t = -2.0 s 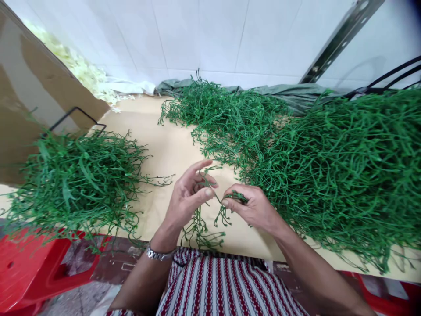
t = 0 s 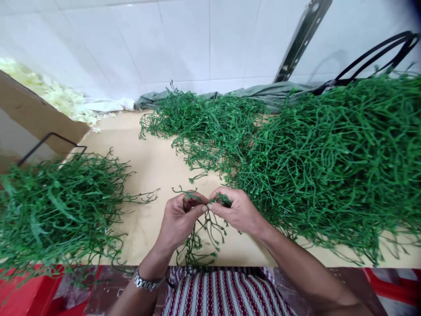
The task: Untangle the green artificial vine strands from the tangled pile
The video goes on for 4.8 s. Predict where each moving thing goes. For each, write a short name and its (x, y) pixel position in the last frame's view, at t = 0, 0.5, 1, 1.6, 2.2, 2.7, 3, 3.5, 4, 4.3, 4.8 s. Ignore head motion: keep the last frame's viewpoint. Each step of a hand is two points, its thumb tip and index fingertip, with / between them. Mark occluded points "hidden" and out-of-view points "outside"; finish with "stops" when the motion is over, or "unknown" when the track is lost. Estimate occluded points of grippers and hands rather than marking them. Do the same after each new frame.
branched green artificial vine strand: (199, 221) (199, 222) (189, 230) (179, 247) (174, 223) (166, 219) (179, 219) (188, 201) (182, 197) stops
small bunch of green vine sprigs: (222, 200) (219, 206) (211, 207) (203, 221) (221, 189) (209, 198) (209, 197) (213, 196) (205, 206) (204, 213) (205, 210)
left hand: (210, 206)/(208, 205) (206, 207)/(208, 213) (198, 209)/(201, 217) (179, 226)/(189, 234) (183, 199)/(181, 198) (157, 209)/(172, 175) (183, 217)/(192, 194) (183, 206)/(187, 203) (192, 203)/(190, 211) (194, 207)/(187, 219) (191, 204)/(186, 214)
right hand: (210, 205)/(210, 208) (214, 207)/(213, 211) (203, 210)/(197, 207) (212, 213)/(207, 222) (208, 190)/(204, 195) (194, 205)/(194, 204) (192, 205)/(194, 206) (197, 201)/(198, 202) (199, 208)/(198, 210) (205, 213)/(205, 217) (194, 214)/(195, 214)

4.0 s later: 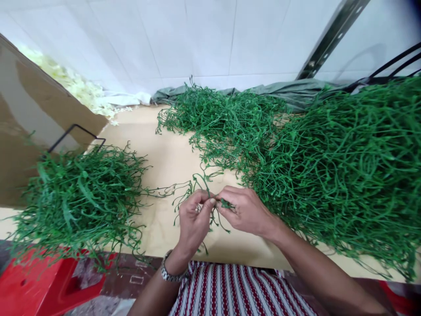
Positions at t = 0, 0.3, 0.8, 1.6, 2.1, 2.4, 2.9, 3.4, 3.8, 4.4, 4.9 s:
small bunch of green vine sprigs: (226, 204) (225, 211) (226, 209) (229, 216) (232, 196) (230, 204) (241, 196) (229, 204) (227, 205) (232, 208) (227, 214)
left hand: (214, 201)/(212, 208) (215, 204)/(209, 216) (214, 201)/(208, 211) (207, 194)/(203, 200) (212, 198)/(210, 205) (216, 199)/(212, 206) (209, 195)/(204, 203) (210, 194)/(206, 202) (211, 196)/(208, 204) (219, 202)/(215, 198) (217, 207)/(211, 216)
right hand: (220, 206)/(219, 207) (226, 212)/(226, 215) (215, 212)/(216, 212) (215, 216)/(221, 227) (217, 196)/(219, 205) (212, 207)/(220, 212) (226, 193)/(225, 200) (214, 208)/(217, 203) (219, 206)/(216, 211) (220, 207)/(220, 213) (223, 213)/(226, 220)

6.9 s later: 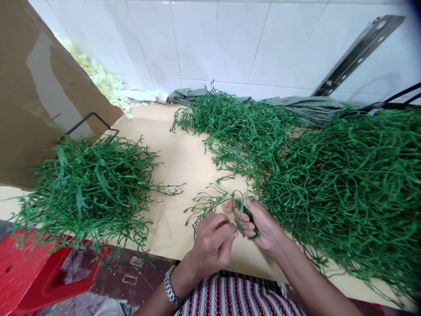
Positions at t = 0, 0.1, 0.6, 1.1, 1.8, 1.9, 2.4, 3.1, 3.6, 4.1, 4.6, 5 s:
branched green artificial vine strand: (217, 204) (216, 207) (215, 199) (207, 196) (221, 222) (222, 219) (219, 210) (220, 209) (215, 217) (217, 221) stops
small bunch of green vine sprigs: (249, 218) (248, 214) (244, 217) (243, 238) (243, 208) (243, 208) (236, 212) (245, 215) (245, 224) (242, 225) (240, 222) (239, 220)
left hand: (230, 233)/(235, 241) (232, 242)/(236, 250) (215, 220)/(221, 205) (197, 198)/(199, 189) (215, 210)/(212, 188) (219, 209)/(216, 202) (223, 208)/(221, 209) (222, 208)/(223, 212) (224, 219)/(221, 220) (225, 221)/(224, 220) (226, 225)/(226, 231) (223, 223)/(221, 227)
right hand: (237, 197)/(231, 206) (238, 196)/(231, 207) (228, 220)/(232, 227) (226, 238)/(217, 218) (228, 206)/(227, 208) (227, 206)/(227, 208) (223, 210)/(221, 206) (232, 209)/(226, 204) (228, 221)/(218, 213) (227, 219)/(222, 216) (222, 226)/(225, 223) (221, 227)/(227, 224)

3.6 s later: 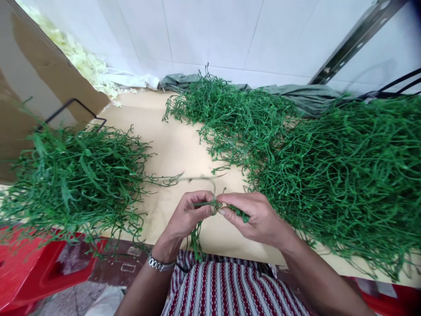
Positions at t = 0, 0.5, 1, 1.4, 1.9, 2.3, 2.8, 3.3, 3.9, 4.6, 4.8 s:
branched green artificial vine strand: (209, 207) (211, 210) (210, 209) (211, 210) (214, 211) (212, 209) (219, 208) (198, 195) (201, 188) (212, 186) (211, 191)
small bunch of green vine sprigs: (239, 212) (236, 214) (234, 211) (233, 209) (232, 214) (232, 208) (231, 220) (243, 200) (236, 190) (232, 195) (232, 197)
left hand: (218, 208)/(215, 209) (219, 210)/(219, 210) (220, 214)/(220, 220) (218, 212)/(215, 216) (222, 213)/(216, 220) (216, 209)/(212, 215) (223, 218)/(212, 231) (209, 203)/(210, 209) (204, 190)/(207, 188) (214, 186)/(213, 186) (212, 186)/(209, 183)
right hand: (223, 211)/(213, 203) (221, 209)/(216, 206) (217, 215)/(220, 212) (216, 216)/(222, 214) (227, 212)/(228, 214) (221, 210)/(223, 212) (237, 216)/(238, 227) (224, 217)/(225, 220) (221, 190)/(224, 196) (218, 194)/(212, 189) (221, 193)/(215, 192)

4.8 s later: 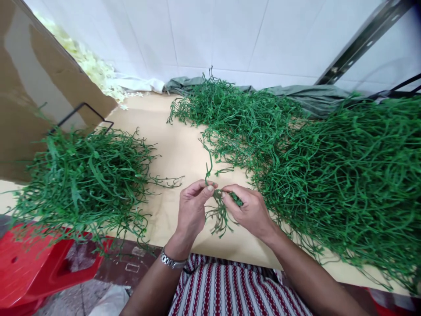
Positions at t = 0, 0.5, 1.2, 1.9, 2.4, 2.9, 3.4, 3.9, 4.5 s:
branched green artificial vine strand: (214, 193) (216, 200) (218, 210) (221, 206) (225, 207) (223, 207) (208, 198) (211, 197) (204, 191)
small bunch of green vine sprigs: (236, 199) (235, 204) (235, 213) (236, 204) (243, 210) (247, 213) (262, 199) (233, 197) (229, 201)
left hand: (216, 188)/(213, 186) (220, 195)/(218, 193) (227, 210)/(220, 206) (225, 207)/(221, 208) (229, 215)/(222, 212) (230, 222)/(222, 218) (213, 201)/(207, 198) (216, 194)/(212, 195) (210, 192)/(204, 191)
right hand: (225, 196)/(219, 194) (221, 204)/(217, 205) (232, 212)/(228, 217) (220, 213)/(226, 216) (225, 222)/(228, 224) (230, 227)/(231, 231) (249, 202)/(244, 210) (217, 203)/(220, 198) (213, 207)/(215, 208)

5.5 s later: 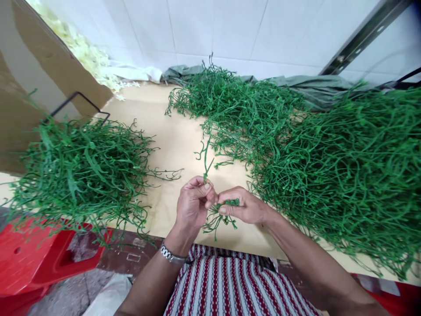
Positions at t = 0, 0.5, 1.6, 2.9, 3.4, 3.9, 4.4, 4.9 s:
branched green artificial vine strand: (209, 188) (212, 189) (210, 199) (203, 187) (205, 181) (214, 196) (209, 190) (209, 185)
small bunch of green vine sprigs: (231, 204) (234, 195) (236, 204) (243, 187) (247, 180) (232, 200) (239, 197) (240, 194)
left hand: (214, 185)/(208, 187) (216, 187)/(212, 181) (216, 196)/(214, 202) (206, 183)/(205, 190) (208, 183)/(205, 192) (222, 194)/(213, 206) (217, 187)/(214, 197) (216, 184)/(213, 193)
right hand: (218, 211)/(221, 214) (220, 199)/(228, 208) (221, 208)/(225, 220) (227, 183)/(228, 196) (230, 179)/(231, 184) (219, 204)/(227, 210) (222, 197)/(221, 203) (224, 191)/(222, 199)

